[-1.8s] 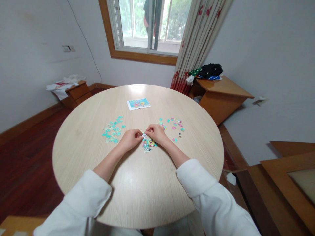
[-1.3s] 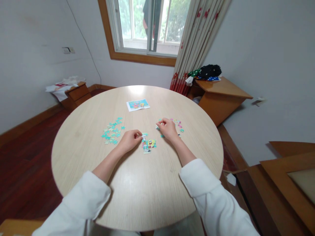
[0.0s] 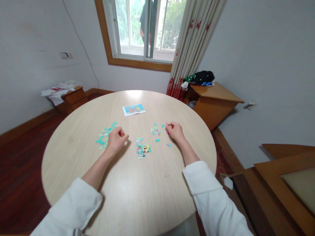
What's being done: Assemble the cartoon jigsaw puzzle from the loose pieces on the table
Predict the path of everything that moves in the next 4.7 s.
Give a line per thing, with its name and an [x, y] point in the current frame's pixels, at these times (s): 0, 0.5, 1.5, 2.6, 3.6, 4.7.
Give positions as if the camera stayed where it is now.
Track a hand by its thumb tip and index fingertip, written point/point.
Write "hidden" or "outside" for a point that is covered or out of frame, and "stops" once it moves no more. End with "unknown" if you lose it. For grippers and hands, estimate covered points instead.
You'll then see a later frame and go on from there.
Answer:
pale blue jigsaw piece: [153, 132] [153, 133] [154, 128] [140, 136] [139, 140] [138, 142]
left hand: [125, 135]/[122, 136] [123, 133]/[120, 135] [125, 134]/[123, 135] [141, 137]/[139, 142] [138, 142]/[133, 144] [140, 147]/[134, 147]
right hand: [166, 126]/[166, 128] [152, 135]/[153, 133] [153, 128]/[151, 126] [141, 134]/[140, 134] [141, 141]/[140, 141] [141, 142]/[139, 142]

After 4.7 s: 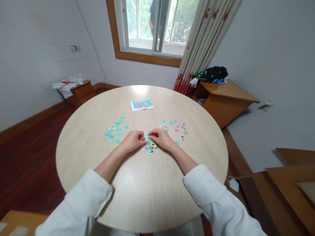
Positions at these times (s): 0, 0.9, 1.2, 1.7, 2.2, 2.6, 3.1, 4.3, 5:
left hand: [147, 142]/[142, 143] [148, 143]/[144, 142] [147, 141]/[146, 141] [143, 141]/[148, 141] [141, 137]/[143, 138] [140, 135]/[142, 137] stops
right hand: [149, 138]/[147, 137] [150, 139]/[150, 136] [154, 130]/[156, 130] [168, 123]/[170, 123] [177, 124]/[173, 123] [183, 124]/[179, 123] [190, 124]/[186, 123] [164, 126]/[163, 125] [165, 128]/[163, 125]

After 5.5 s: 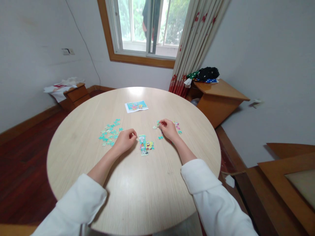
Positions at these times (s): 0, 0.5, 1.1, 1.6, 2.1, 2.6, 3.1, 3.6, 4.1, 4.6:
turquoise and green jigsaw piece: [159, 125] [153, 127] [140, 134] [140, 136] stops
left hand: [134, 137]/[136, 139] [137, 134]/[139, 134] [138, 134]/[137, 133] [138, 136]/[137, 136] [138, 136]/[137, 137] [138, 136]/[137, 139] [137, 134]/[138, 135] [122, 124]/[122, 130] stops
right hand: [160, 125]/[158, 124] [154, 127]/[153, 125] [144, 136]/[141, 134] [143, 140]/[141, 136] [143, 140]/[141, 136] [142, 139]/[141, 136] [143, 138]/[141, 135] [176, 122]/[173, 121] [167, 127]/[165, 127] [161, 130]/[160, 131]

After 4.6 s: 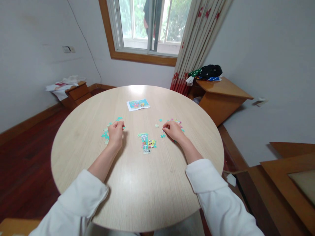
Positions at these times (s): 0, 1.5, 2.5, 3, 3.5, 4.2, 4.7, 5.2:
pink and turquoise jigsaw piece: [164, 129] [145, 132] [142, 136] [142, 139] [139, 140] [140, 142] stops
left hand: [123, 123]/[123, 128] [146, 135]/[145, 132] [142, 134]/[142, 133] [143, 137]/[142, 137] [139, 137]/[140, 138] [139, 140]/[141, 141] stops
right hand: [163, 128]/[162, 129] [146, 129]/[145, 130] [149, 128]/[147, 129] stops

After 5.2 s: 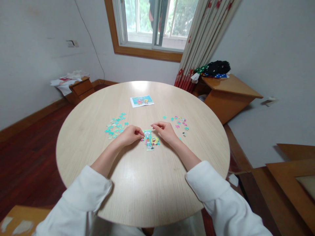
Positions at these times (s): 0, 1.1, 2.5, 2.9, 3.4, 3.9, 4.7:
right hand: [153, 126]/[150, 127] [175, 128]/[177, 126] [176, 128]/[176, 128] [175, 128]/[177, 127] [174, 128]/[176, 128] [175, 128]/[174, 128] [170, 125]/[168, 124]

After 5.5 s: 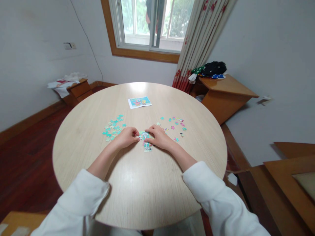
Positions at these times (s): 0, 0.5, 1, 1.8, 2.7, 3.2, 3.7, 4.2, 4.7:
pink jigsaw piece: [173, 127] [173, 127] [173, 127] [173, 127] [173, 127] [173, 128] [173, 128] [173, 124] [166, 125]
left hand: [140, 139]/[138, 138] [142, 138]/[139, 137] [142, 137]/[142, 136] [138, 137]/[143, 138] [138, 136]/[143, 137] [144, 141]/[142, 137] [143, 138]/[142, 133] [140, 133]/[141, 130] [139, 132]/[141, 132]
right hand: [144, 140]/[144, 133] [144, 140]/[144, 133] [144, 140]/[144, 133] [144, 141]/[144, 133] [153, 128]/[150, 127] [172, 128]/[172, 127] [172, 129]/[173, 128] [171, 128]/[171, 126] [165, 123]/[163, 120]

